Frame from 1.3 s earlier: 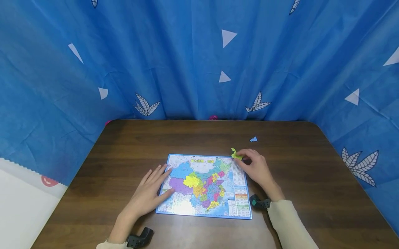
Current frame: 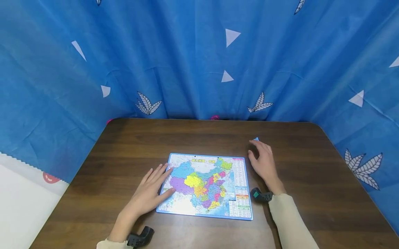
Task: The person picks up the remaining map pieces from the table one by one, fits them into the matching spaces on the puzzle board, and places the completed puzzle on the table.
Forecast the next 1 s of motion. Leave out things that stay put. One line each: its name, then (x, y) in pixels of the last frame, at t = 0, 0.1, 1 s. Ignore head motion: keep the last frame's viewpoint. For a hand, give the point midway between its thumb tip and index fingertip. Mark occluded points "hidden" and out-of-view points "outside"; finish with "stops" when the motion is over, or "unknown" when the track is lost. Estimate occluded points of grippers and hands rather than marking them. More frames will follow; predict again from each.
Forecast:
small blue map puzzle piece: (256, 140) (256, 141) (257, 153)

